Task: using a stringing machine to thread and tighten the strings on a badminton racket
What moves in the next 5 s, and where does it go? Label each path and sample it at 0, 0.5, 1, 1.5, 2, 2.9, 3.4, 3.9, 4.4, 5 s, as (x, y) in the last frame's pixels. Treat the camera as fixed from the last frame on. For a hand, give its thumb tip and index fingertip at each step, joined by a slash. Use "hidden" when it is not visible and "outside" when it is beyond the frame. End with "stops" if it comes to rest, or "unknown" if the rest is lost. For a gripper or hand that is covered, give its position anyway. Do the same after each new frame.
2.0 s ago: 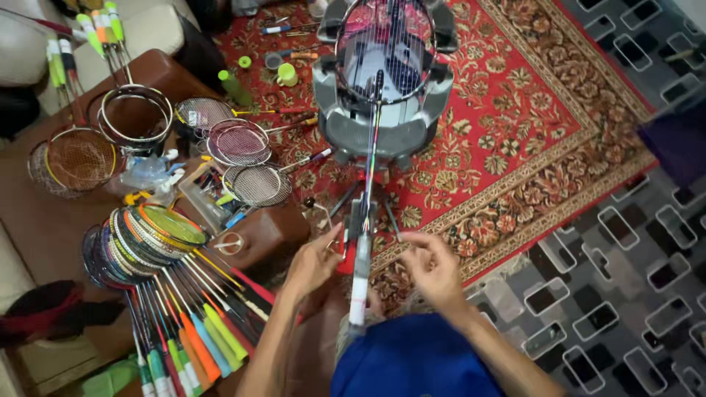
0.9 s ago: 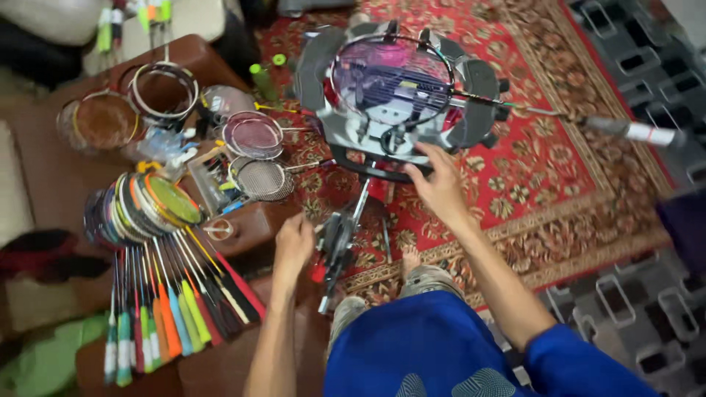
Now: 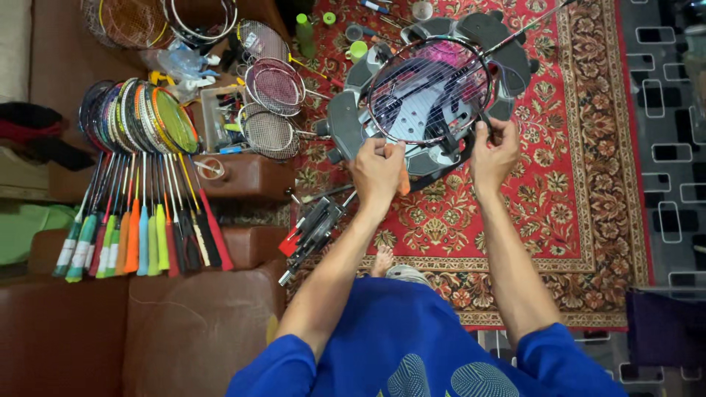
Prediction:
badminton racket being strung: (474, 62) (471, 65) (444, 63) (416, 78) (416, 78) (416, 78) (416, 78) (416, 78) (416, 78) (467, 64)
grey stringing machine turntable: (428, 97) (427, 99) (426, 104) (414, 111) (414, 111) (414, 111) (414, 111) (414, 111) (414, 111) (434, 104)
red and black tension head with crank: (312, 229) (312, 229) (312, 229) (312, 221) (317, 220) (323, 205) (321, 213) (323, 220) (310, 243) (305, 222)
orange-handled stringing tool: (404, 182) (403, 176) (294, 226) hidden hidden hidden hidden hidden hidden hidden
black string clamp: (436, 117) (436, 117) (436, 117) (436, 117) (436, 117) (436, 117) (436, 117) (436, 117) (436, 117) (456, 95)
thin purple racket string: (485, 116) (479, 127) (356, 169) (367, 176) (361, 184) (370, 172) (374, 167) (363, 171) (376, 172) (376, 172)
left hand: (401, 146)/(388, 145) (395, 144)/(384, 141) (308, 200)/(320, 194) (302, 192)/(307, 167) (307, 219)/(311, 212) (314, 223)/(322, 211) (302, 246)/(314, 232) (268, 217)/(260, 223) (260, 187)/(262, 185) (280, 146)/(270, 138)
right hand: (482, 124)/(489, 123) (483, 128)/(490, 124) (378, 161)/(377, 147) (324, 222)/(328, 220) (316, 235)/(330, 223) (323, 222)/(328, 217) (312, 234)/(349, 184) (317, 226)/(347, 187) (327, 254)/(354, 217) (449, 110)/(468, 94)

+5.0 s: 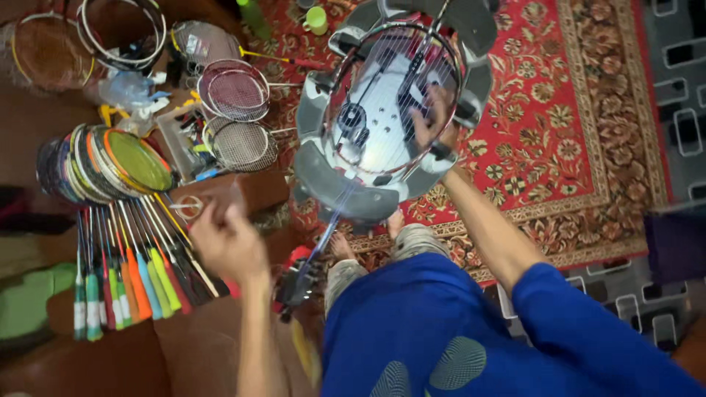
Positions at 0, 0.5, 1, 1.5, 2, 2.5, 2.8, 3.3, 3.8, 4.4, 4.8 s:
badminton racket being strung: (422, 50) (443, 28) (430, 36) (428, 42) (429, 48) (429, 48) (429, 48) (429, 48) (429, 48) (420, 57) (391, 112)
grey stringing machine turntable: (395, 105) (404, 90) (399, 87) (396, 91) (399, 97) (399, 97) (399, 97) (399, 97) (399, 97) (395, 110) (376, 137)
red and black tension head with crank: (298, 278) (298, 278) (298, 278) (298, 278) (298, 278) (298, 278) (298, 278) (298, 278) (298, 278) (298, 278) (286, 301)
black string clamp: (415, 97) (423, 89) (402, 103) (380, 143) (370, 148) (373, 144) stops
left hand: (229, 207)/(215, 203) (297, 131)/(293, 139) (288, 127)/(288, 130) (287, 128)/(286, 130) (290, 132)/(287, 132) (291, 133)/(290, 132) (290, 134)/(288, 133) (289, 129)/(290, 127) (289, 127)/(288, 126) (287, 161)/(280, 152) (281, 308)/(290, 274)
right hand: (414, 101)/(433, 79) (402, 152)/(420, 103) (393, 138)/(396, 114) (367, 152)/(377, 141) (362, 152)/(376, 138) (376, 141)/(387, 131) (363, 138)/(371, 132) (367, 136)/(374, 131) (371, 168)/(365, 115) (435, 156)/(441, 142) (343, 201)/(350, 199)

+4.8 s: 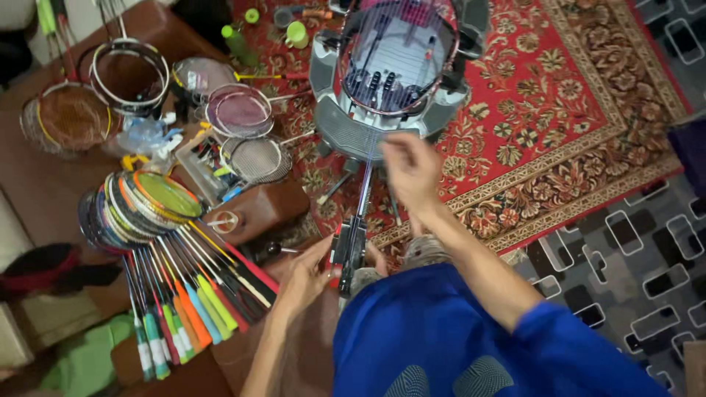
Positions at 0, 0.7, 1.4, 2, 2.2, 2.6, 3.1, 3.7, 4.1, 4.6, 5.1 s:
badminton racket being strung: (404, 39) (386, 4) (349, 53) (360, 78) (364, 81) (365, 86) (366, 86) (373, 86) stops
grey stringing machine turntable: (395, 68) (399, 55) (399, 45) (397, 47) (396, 46) (394, 49) (394, 56) (395, 63) stops
red and black tension head with crank: (347, 248) (353, 225) (325, 232) (325, 232) (325, 232) (325, 232) (325, 232) (336, 240) (343, 231) stops
orange-handled stringing tool: hidden hidden (370, 146) (387, 147) (388, 149) (391, 148) (331, 217) hidden hidden hidden hidden
thin purple racket string: (370, 160) (436, 114) (475, 89) (386, 100) (374, 100) (376, 104) (354, 145) (370, 178) (369, 160) (373, 156) (372, 148)
left hand: (341, 271)/(342, 235) (330, 247)/(319, 227) (362, 112)/(352, 102) (376, 111)/(370, 109) (380, 116)/(374, 114) (384, 116)/(379, 114) (333, 186)/(342, 173) (329, 223)/(334, 206) (331, 226)/(340, 216) (334, 275)/(344, 255) (340, 269)/(343, 251)
right hand: (377, 143)/(384, 138) (430, 123)/(434, 125) (477, 126)/(472, 136) (398, 94)/(390, 91) (379, 100)/(379, 93) (380, 103)/(388, 91) (380, 114)/(371, 100) (356, 253)/(364, 246) (355, 248)/(362, 252) (356, 233)/(354, 230) (350, 234)/(362, 182)

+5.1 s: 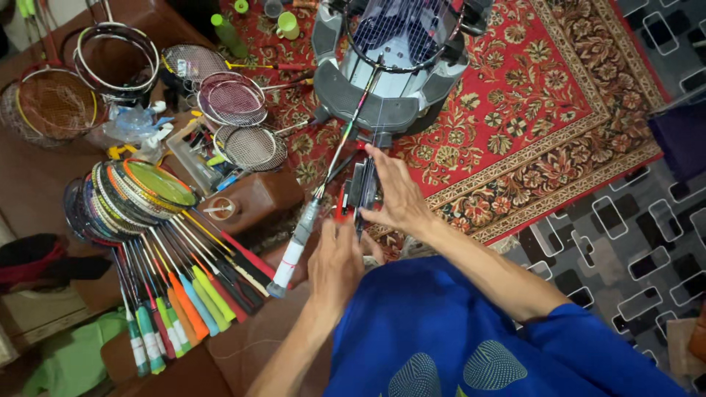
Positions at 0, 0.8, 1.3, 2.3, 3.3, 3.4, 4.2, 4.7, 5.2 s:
badminton racket being strung: (381, 61) (381, 61) (381, 61) (375, 88) (381, 56) (382, 56) (382, 62) stops
grey stringing machine turntable: (395, 50) (395, 50) (395, 50) (394, 37) (409, 6) stops
red and black tension head with crank: (360, 193) (357, 217) (351, 236) (354, 198) stops
black string clamp: hidden hidden hidden (442, 11) (412, 52) (408, 63) (400, 71) (405, 44) (400, 49)
left hand: (354, 238)/(355, 220) (291, 171)/(289, 175) (275, 263)/(269, 256) (353, 57)/(316, 54) (348, 42)/(319, 39) (348, 43)/(319, 40) (348, 44)/(317, 44) (347, 41)/(316, 43) (346, 38)/(316, 40)
right hand: (360, 207)/(374, 148) (360, 231)/(381, 180) (444, 100)/(441, 95) (443, 63)/(433, 27) (419, 33)/(422, 47) (413, 42)/(412, 55) (393, 101)/(380, 89) (403, 75)/(387, 69) (406, 102)/(385, 71)

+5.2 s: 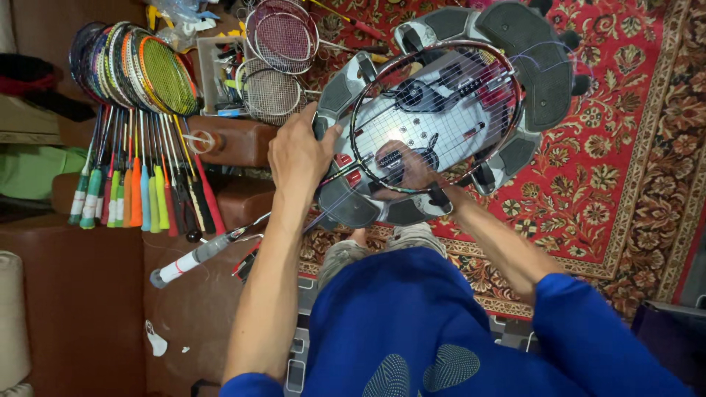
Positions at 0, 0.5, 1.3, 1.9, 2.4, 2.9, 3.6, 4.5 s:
badminton racket being strung: (368, 157) (368, 157) (361, 167) (373, 161) (373, 161) (373, 161) (391, 175) (379, 188)
grey stringing machine turntable: (441, 116) (441, 116) (401, 151) (385, 164) (385, 164) (385, 164) (399, 170) (367, 212)
red and black tension head with crank: (245, 265) (245, 265) (245, 265) (241, 283) (240, 290) (221, 334) stops
thin purple racket string: (329, 207) (329, 207) (326, 216) (325, 222) (336, 215) (386, 264) (370, 176) (365, 188)
left hand: (336, 126)/(313, 103) (335, 125)/(315, 102) (277, 196)/(261, 172) (243, 254)/(263, 240) (272, 243)/(281, 228) (245, 239)/(247, 227) (363, 186)/(367, 173) (342, 205)/(343, 190)
right hand: (378, 195)/(380, 156) (385, 176)/(393, 160) (430, 237)/(463, 240) (303, 247)/(297, 240) (319, 236)/(319, 248) (381, 303)/(386, 303) (292, 293)/(298, 281) (380, 203)/(385, 192)

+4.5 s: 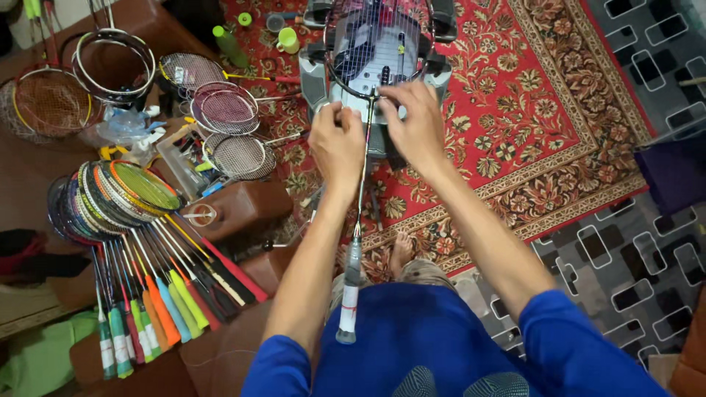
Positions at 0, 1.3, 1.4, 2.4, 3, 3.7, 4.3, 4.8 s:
grey stringing machine turntable: (377, 64) (374, 86) stops
red and black tension head with crank: (317, 204) (317, 204) (317, 204) (317, 204) (325, 218) (328, 220) (323, 223) (332, 221)
orange-handled stringing tool: hidden (352, 140) (350, 138) (311, 247) hidden hidden hidden hidden
thin purple racket string: (362, 108) (361, 124) (362, 123) (347, 166) (352, 157) (347, 159) (340, 153) (348, 153)
left hand: (354, 114)/(347, 108) (350, 111)/(353, 112) (349, 112)/(351, 114) (313, 218)/(318, 207) (314, 213)/(318, 209) (320, 232)/(326, 223) (323, 252)/(325, 233) (293, 226)/(291, 242)
right hand: (381, 101)/(379, 92) (368, 141)/(367, 128) (368, 143)/(368, 130) (353, 160)/(353, 156) (341, 227)/(345, 214) (339, 223)/(336, 205) (322, 232)/(331, 184) (327, 233)/(334, 193)

